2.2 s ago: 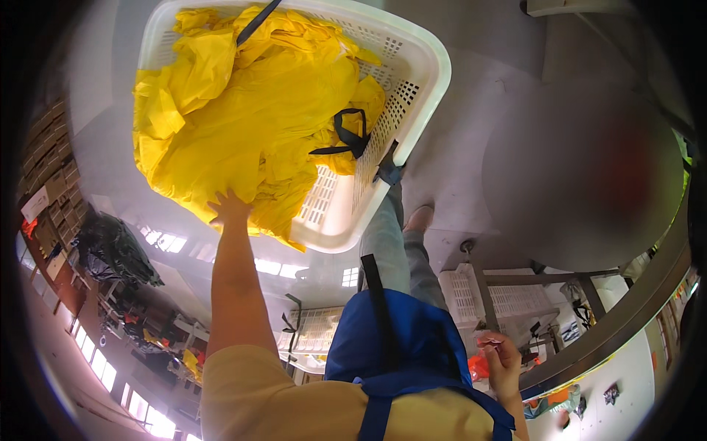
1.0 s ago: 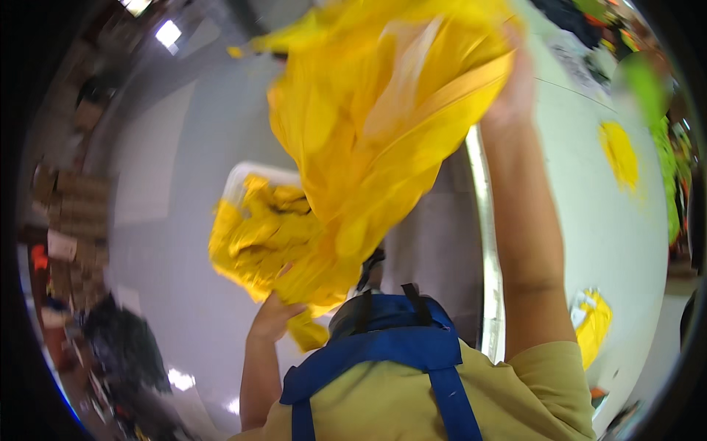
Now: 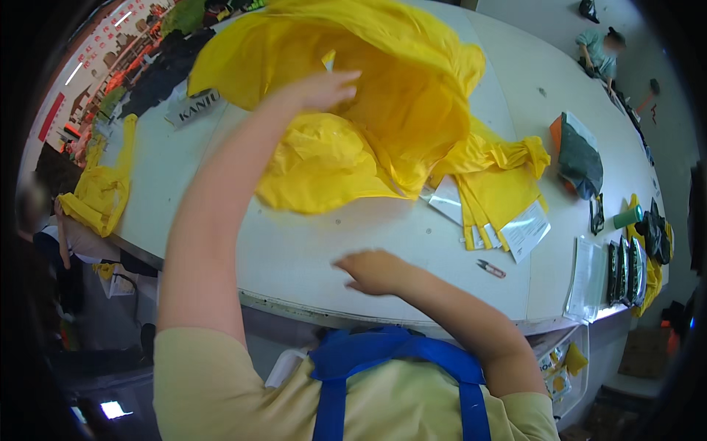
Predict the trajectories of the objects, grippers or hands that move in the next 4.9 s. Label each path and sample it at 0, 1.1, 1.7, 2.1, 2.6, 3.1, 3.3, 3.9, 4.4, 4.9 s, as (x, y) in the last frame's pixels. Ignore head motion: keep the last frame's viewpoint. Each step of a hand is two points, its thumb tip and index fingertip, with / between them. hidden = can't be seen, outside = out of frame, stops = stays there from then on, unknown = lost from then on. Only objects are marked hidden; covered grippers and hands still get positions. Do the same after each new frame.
yellow raincoat: (365, 105) (368, 163) (365, 174) (358, 182) (362, 193) (367, 187) (389, 184) (412, 201) (408, 213) (413, 225)
left hand: (351, 97)/(355, 75) (326, 281)/(344, 247) (335, 244)/(340, 219) (343, 222)/(370, 201) (352, 283)/(375, 260) (350, 287)/(366, 254) (365, 332)/(370, 302) (338, 296)/(344, 285) (338, 283)/(343, 269) (325, 295)/(323, 293)
right hand: (348, 284)/(340, 264) (354, 310)/(368, 276) (407, 248)/(401, 243) (376, 301)/(382, 265) (396, 282)/(385, 267) (386, 257)/(404, 237) (461, 293)/(457, 284) (505, 293)/(509, 290) (410, 325)/(408, 315) (410, 324)/(434, 300)

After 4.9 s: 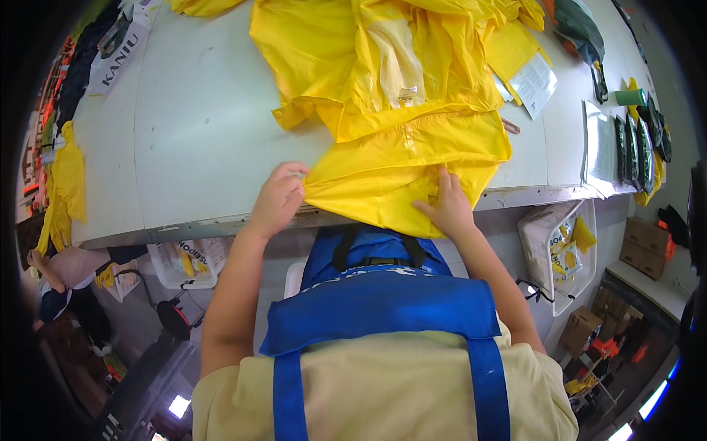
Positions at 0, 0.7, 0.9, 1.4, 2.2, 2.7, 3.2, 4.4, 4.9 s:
yellow raincoat: (392, 77) (390, 68) (392, 69) (390, 60) (378, 56) (375, 50) stops
left hand: (306, 191)/(303, 189) (425, 188)/(430, 159) (412, 186)/(426, 158) (387, 140)/(384, 108) (370, 134)/(373, 116) (401, 187)/(399, 175) (401, 170)/(396, 159) (398, 153)/(395, 140) (397, 153)/(393, 142)
right hand: (418, 201)/(440, 166) (403, 215)/(407, 188) (474, 177)/(497, 165) (407, 200)/(401, 168) (418, 154)/(430, 145) (419, 169)/(427, 150) (412, 160)/(415, 151) (439, 106)/(443, 103) (395, 121)/(389, 116)

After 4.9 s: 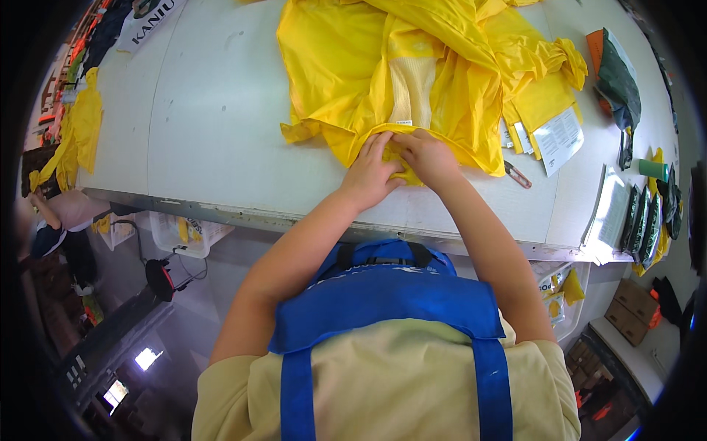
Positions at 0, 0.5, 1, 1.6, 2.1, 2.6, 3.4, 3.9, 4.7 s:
left hand: (401, 183)/(401, 171) (401, 191)/(402, 176) (401, 197)/(405, 184) (404, 189)/(403, 177) (403, 156)/(403, 152) (397, 154)/(399, 140) (428, 191)/(435, 176) (433, 195)/(435, 187) (434, 196)/(433, 190)
right hand: (407, 150)/(403, 144) (411, 159)/(413, 159) (407, 163)/(409, 168) (464, 205)/(466, 178) (427, 165)/(434, 143) (440, 155)/(444, 138) (433, 186)/(436, 177) (445, 199)/(446, 184) (444, 198)/(445, 192)

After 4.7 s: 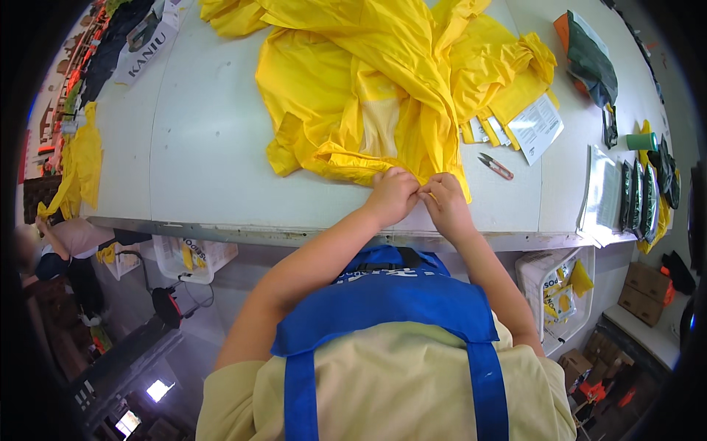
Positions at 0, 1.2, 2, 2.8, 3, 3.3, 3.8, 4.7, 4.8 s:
yellow raincoat: (376, 86) (374, 85) (374, 86) (375, 87) (368, 91) (363, 91) (376, 110) (360, 129) (358, 131)
small thread snips: (496, 166) (496, 166) (496, 166) (496, 166) (496, 166) (496, 166) (496, 166) (425, 161) (374, 185)
left hand: (418, 197)/(416, 192) (410, 192)/(412, 190) (414, 194)/(410, 191) (365, 185)/(362, 183) (366, 192)/(365, 188) (355, 186)/(352, 183) (277, 181)/(304, 179) (333, 209)/(329, 174) (336, 213)/(336, 180)
right hand: (426, 197)/(426, 191) (426, 196)/(431, 192) (420, 197)/(426, 196) (439, 208)/(445, 205) (405, 204)/(412, 199) (384, 192)/(390, 190) (429, 225)/(430, 226) (423, 183)/(422, 169) (366, 196)/(367, 186)

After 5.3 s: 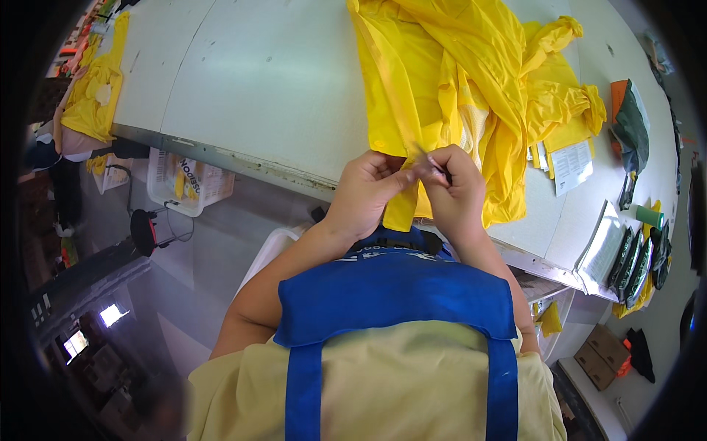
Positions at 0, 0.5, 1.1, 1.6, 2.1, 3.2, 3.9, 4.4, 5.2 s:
yellow raincoat: (453, 105) (455, 107) (461, 104) (470, 83) (458, 93) (413, 97) (413, 85) (419, 95) (418, 87)
small thread snips: (434, 168) (460, 178) (465, 165) (438, 171) (516, 131) (459, 67) (480, 164) (456, 185) (416, 219)
left hand: (409, 174)/(413, 153) (406, 169)/(403, 147) (410, 175)/(405, 146) (406, 199)/(420, 200) (442, 92)/(431, 99) (383, 120)/(395, 97) (369, 142)/(376, 109) (364, 182)/(369, 145) (382, 96)/(357, 52)
right hand: (418, 170)/(422, 163) (448, 186)/(458, 166) (457, 175)/(461, 163) (434, 180)/(433, 185) (511, 136)/(511, 137) (456, 82)/(433, 48) (478, 154)/(478, 140) (532, 100)/(527, 90) (410, 213)/(389, 202)

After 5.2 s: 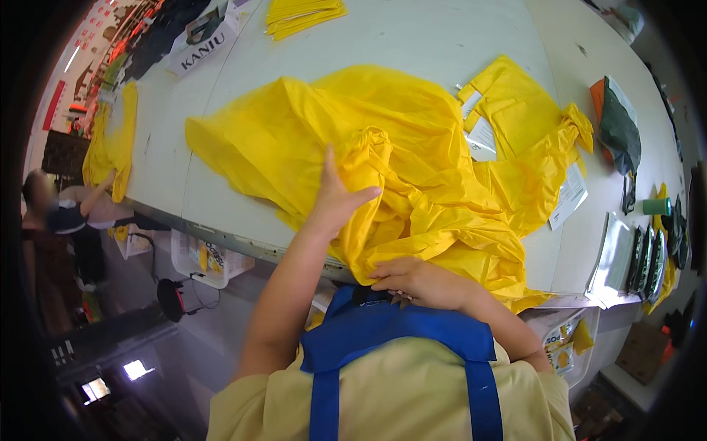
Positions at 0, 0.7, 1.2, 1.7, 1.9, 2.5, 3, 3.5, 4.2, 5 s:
yellow raincoat: (392, 176) (362, 196) (355, 210) (356, 213) (355, 218) (358, 210) (356, 219) (363, 209) (403, 209) (443, 156)
small thread snips: (400, 297) (498, 215) (492, 270) (475, 280) (487, 271) (491, 282) (494, 291) (453, 283) hidden hidden
left hand: (364, 189)/(337, 149) (338, 246)/(345, 245) (362, 261)/(372, 228) (363, 258)/(376, 266) (362, 266)/(367, 278) (367, 266)/(362, 264) (368, 310)/(368, 317) (365, 289)/(348, 271) (324, 228)/(302, 205) (270, 63)/(272, 50)
right hand: (400, 288)/(380, 282) (468, 221)/(466, 204) (459, 265)/(456, 261) (443, 266)/(447, 268) (448, 259)/(451, 232) (411, 303)/(432, 281) (445, 260)/(466, 278) (421, 287)/(431, 266) (670, 107)/(654, 89) (595, 139)/(588, 134)

